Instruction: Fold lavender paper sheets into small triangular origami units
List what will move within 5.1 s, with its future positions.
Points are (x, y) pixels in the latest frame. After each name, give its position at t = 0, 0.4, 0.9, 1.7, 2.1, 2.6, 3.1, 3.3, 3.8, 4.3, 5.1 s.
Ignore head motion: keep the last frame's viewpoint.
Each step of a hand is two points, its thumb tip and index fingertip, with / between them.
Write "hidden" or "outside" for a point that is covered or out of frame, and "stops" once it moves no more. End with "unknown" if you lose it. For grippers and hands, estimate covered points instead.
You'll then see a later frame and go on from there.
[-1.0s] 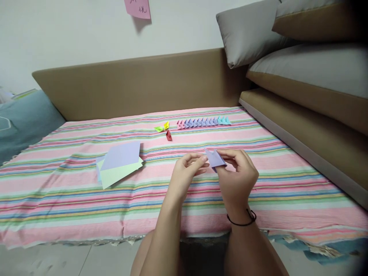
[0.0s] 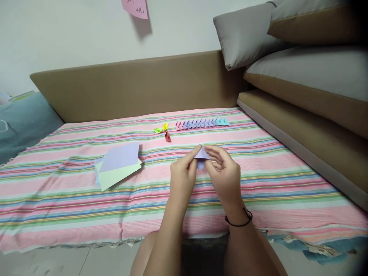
folded lavender paper: (202, 156) (203, 158) (199, 159) (200, 161) (201, 164) (199, 158) (198, 164) (199, 164) (200, 162) stops
left hand: (195, 159)/(202, 146) (197, 157)/(203, 151) (197, 155)/(196, 148) (210, 166)/(206, 165) (210, 168)/(209, 166) (200, 159)/(196, 162) (200, 165)/(194, 152) (200, 162)/(199, 161) (196, 157)/(196, 156) (191, 153)/(191, 150) (193, 154)/(192, 154)
right hand: (207, 159)/(205, 149) (211, 161)/(206, 153) (209, 156)/(206, 154) (206, 156)/(205, 153) (205, 158)/(203, 156) (201, 162)/(200, 157) (202, 166)/(200, 165) (203, 163)/(199, 162) (203, 161)/(203, 161) (207, 158)/(206, 159) (205, 159)/(205, 161)

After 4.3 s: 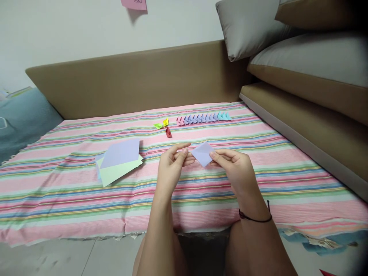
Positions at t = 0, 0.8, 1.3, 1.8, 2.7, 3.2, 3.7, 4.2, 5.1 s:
folded lavender paper: (203, 154) (202, 156) (200, 166) (199, 165) (200, 166) (205, 194) (207, 199) stops
left hand: (193, 147)/(193, 144) (194, 149)/(194, 149) (201, 155)/(199, 157) (200, 151)/(198, 153) (198, 155)/(199, 158) (198, 188)/(202, 188) (200, 202)/(207, 200) stops
right hand: (209, 153)/(208, 153) (207, 154)/(206, 156) (202, 162)/(200, 163) (201, 162)/(201, 163) (201, 161)/(202, 157) (207, 189)/(206, 185) (212, 202)/(204, 198) (213, 198)/(208, 202) (213, 202)/(204, 193)

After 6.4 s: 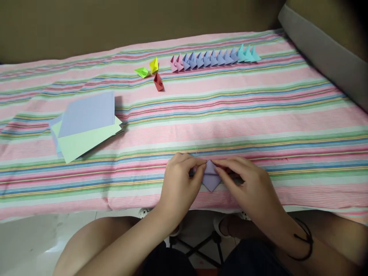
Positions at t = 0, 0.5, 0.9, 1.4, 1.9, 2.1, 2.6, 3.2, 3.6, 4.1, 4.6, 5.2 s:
folded lavender paper: (211, 176) (212, 178) (212, 178) (211, 178) (223, 172) (227, 175) (234, 168) (245, 170) (230, 163) (232, 159) (237, 157) (235, 154)
left hand: (204, 166)/(210, 165) (207, 166)/(209, 167) (205, 164)/(208, 167) (210, 170)/(213, 169) (221, 169)/(226, 165) (227, 164)/(228, 160) (239, 160)/(226, 150) (236, 166)/(225, 167) (242, 158)/(213, 144) (233, 151)/(228, 145) (226, 147)/(234, 139) (230, 152)/(220, 149)
right hand: (219, 168)/(212, 163) (218, 168)/(211, 164) (216, 167)/(212, 162) (216, 169)/(216, 171) (231, 170)/(226, 157) (234, 165)/(229, 157) (242, 149)/(237, 150) (256, 156)/(271, 131) (244, 146)/(252, 126) (245, 142)/(256, 120) (248, 137)/(261, 113) (249, 137)/(262, 112)

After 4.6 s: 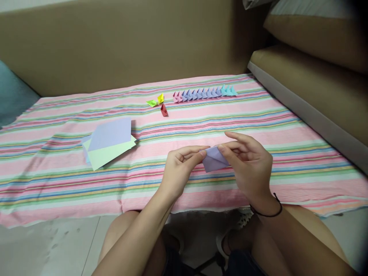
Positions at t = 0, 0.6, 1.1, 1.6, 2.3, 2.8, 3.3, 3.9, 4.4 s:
folded lavender paper: (215, 159) (214, 157) (213, 153) (213, 155) (212, 155) (211, 153) (211, 153) (211, 158) (205, 165)
left hand: (207, 152)/(213, 148) (210, 155)/(205, 154) (208, 148)/(204, 144) (201, 149)/(203, 153) (206, 148)/(198, 145) (204, 147)/(200, 145) (199, 145)/(200, 144) (211, 154)/(205, 153) (218, 161)/(203, 151)
right hand: (221, 146)/(226, 132) (222, 146)/(226, 132) (222, 144)/(228, 131) (220, 149)/(224, 136) (221, 146)/(226, 133) (220, 145)/(225, 134) (218, 144)/(224, 131) (213, 146)/(214, 131) (208, 152)/(205, 136)

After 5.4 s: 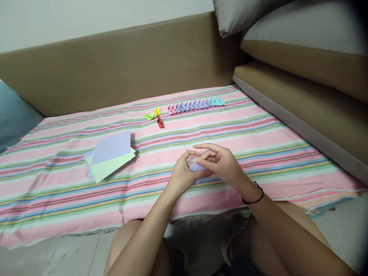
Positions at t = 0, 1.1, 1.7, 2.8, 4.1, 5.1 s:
folded lavender paper: (197, 165) (193, 157) (195, 165) (198, 153) (199, 153) (199, 164)
left hand: (212, 173)/(202, 157) (193, 152)/(190, 155) (197, 156)/(195, 159) (191, 149)/(192, 152) (190, 149)/(192, 152) unknown
right hand: (197, 161)/(193, 148) (198, 156)/(197, 145) (199, 160)/(198, 157) (197, 157)/(195, 157) (195, 159)/(194, 155) (192, 160)/(193, 161)

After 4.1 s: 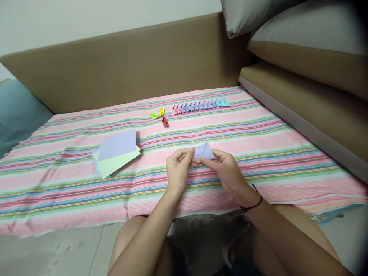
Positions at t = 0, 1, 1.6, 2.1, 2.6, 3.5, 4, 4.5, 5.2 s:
folded lavender paper: (204, 153) (203, 163) (204, 163) (205, 158) (206, 154) (200, 166) (201, 182) stops
right hand: (200, 159)/(199, 154) (197, 159)/(197, 161) (197, 158)/(198, 160) (199, 154)/(200, 155) (202, 154)/(199, 152) (209, 169)/(197, 168) (206, 185)/(201, 187) (210, 184)/(202, 184) (211, 183)/(203, 185)

